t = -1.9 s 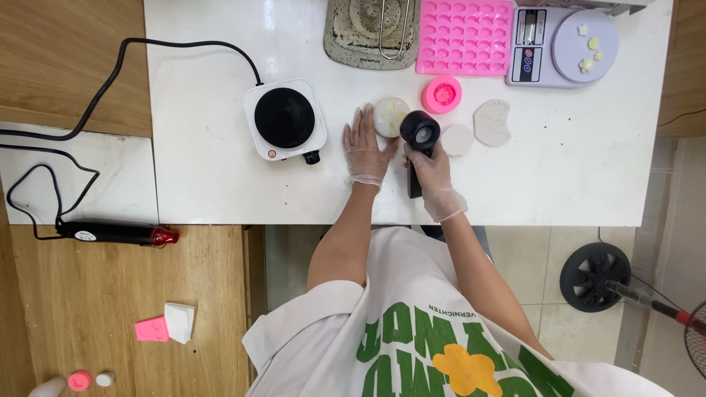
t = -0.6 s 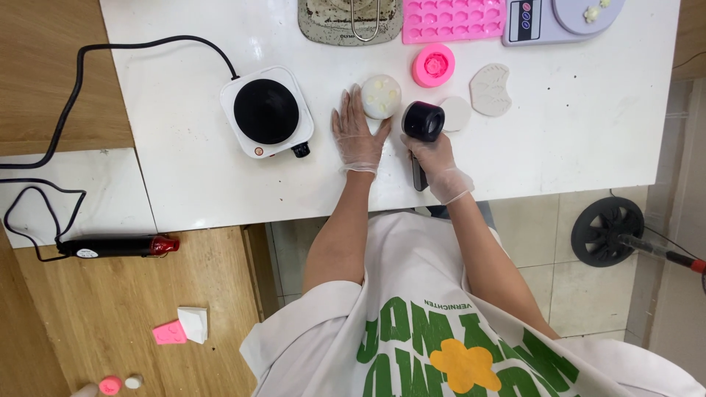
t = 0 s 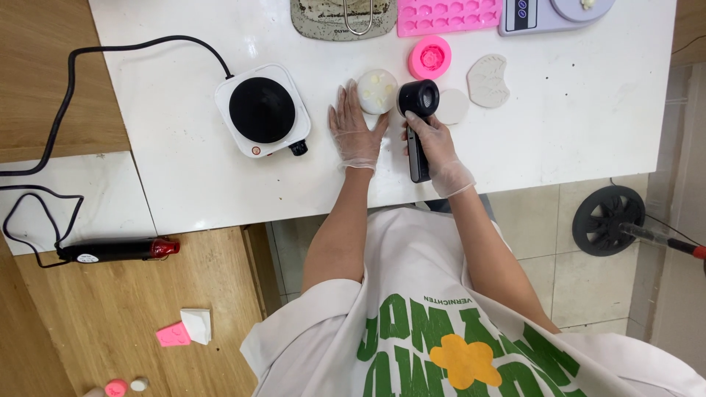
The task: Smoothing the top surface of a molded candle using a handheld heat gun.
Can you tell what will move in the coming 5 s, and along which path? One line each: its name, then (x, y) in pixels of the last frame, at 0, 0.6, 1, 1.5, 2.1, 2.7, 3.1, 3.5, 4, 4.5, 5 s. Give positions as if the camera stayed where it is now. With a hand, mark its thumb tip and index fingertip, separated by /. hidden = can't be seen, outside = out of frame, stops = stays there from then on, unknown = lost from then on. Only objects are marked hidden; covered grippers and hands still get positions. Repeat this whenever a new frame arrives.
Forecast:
black handheld heat gun with round head: (418, 118) (413, 110) (409, 111) (409, 113) (403, 118) (403, 120) (404, 121) (403, 121) (397, 129) (395, 133) (396, 135)
left hand: (390, 110)/(354, 84) (392, 113)/(354, 84) (392, 113)/(353, 83) (391, 112)/(354, 83) (390, 114)/(352, 82) (388, 114)/(352, 83) (389, 113)/(352, 82) (388, 113)/(352, 82) (385, 115)/(351, 81) (382, 118)/(351, 81) (376, 114)/(354, 79)
right hand: (406, 115)/(408, 120) (405, 106)/(408, 114) (400, 106)/(406, 112) (399, 105)/(404, 112) (391, 114)/(396, 119) (391, 117)/(397, 121) (392, 117)/(398, 122) (392, 118)/(398, 122) (383, 130)/(391, 128) (379, 136)/(388, 135) (376, 138)/(385, 134)

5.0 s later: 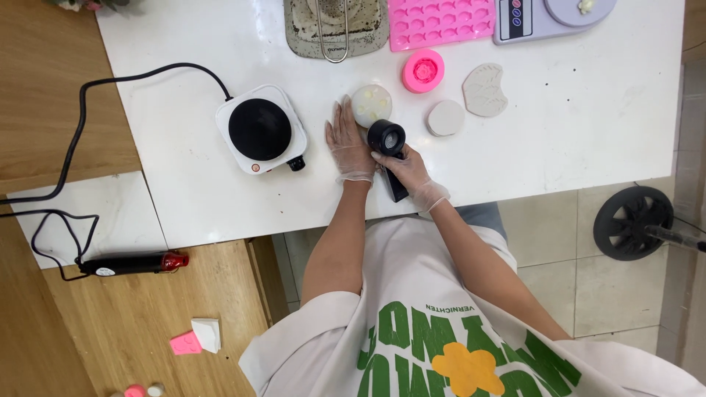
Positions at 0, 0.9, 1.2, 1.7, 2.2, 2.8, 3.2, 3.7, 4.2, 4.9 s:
black handheld heat gun with round head: (389, 151) (406, 134) (409, 114) (427, 130) (416, 135) (418, 133) (416, 133) (407, 137) (410, 129) (420, 122)
left hand: (372, 131)/(348, 100) (386, 125)/(347, 95) (387, 138)/(351, 96) (393, 129)/(358, 91) (391, 132)/(357, 93) (390, 127)/(356, 89) (389, 122)/(355, 85) (388, 118)/(357, 80) stops
right hand: (370, 155)/(380, 151) (385, 142)/(396, 137) (390, 121)/(401, 115) (406, 140)/(416, 133) (405, 137)/(407, 137) (408, 133)/(409, 134) (405, 133)/(407, 133) (390, 147)/(400, 138) (391, 138)/(402, 133) (400, 129)/(412, 129)

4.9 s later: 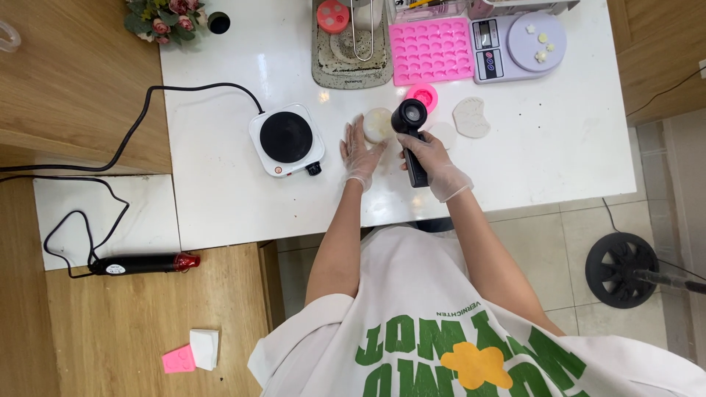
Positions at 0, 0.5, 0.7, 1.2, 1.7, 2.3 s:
black handheld heat gun with round head: (411, 133) (411, 137) (417, 136) (425, 137) (434, 141) (465, 124)
left hand: (387, 144)/(362, 116) (388, 144)/(362, 114) (389, 145)/(362, 114) (392, 149)/(366, 116) (393, 151)/(366, 117) (406, 174)/(375, 145)
right hand: (396, 137)/(405, 142) (397, 140)/(405, 143) (404, 140)/(412, 142) (404, 153)/(415, 146) (420, 158)/(424, 147) (450, 140)/(454, 132)

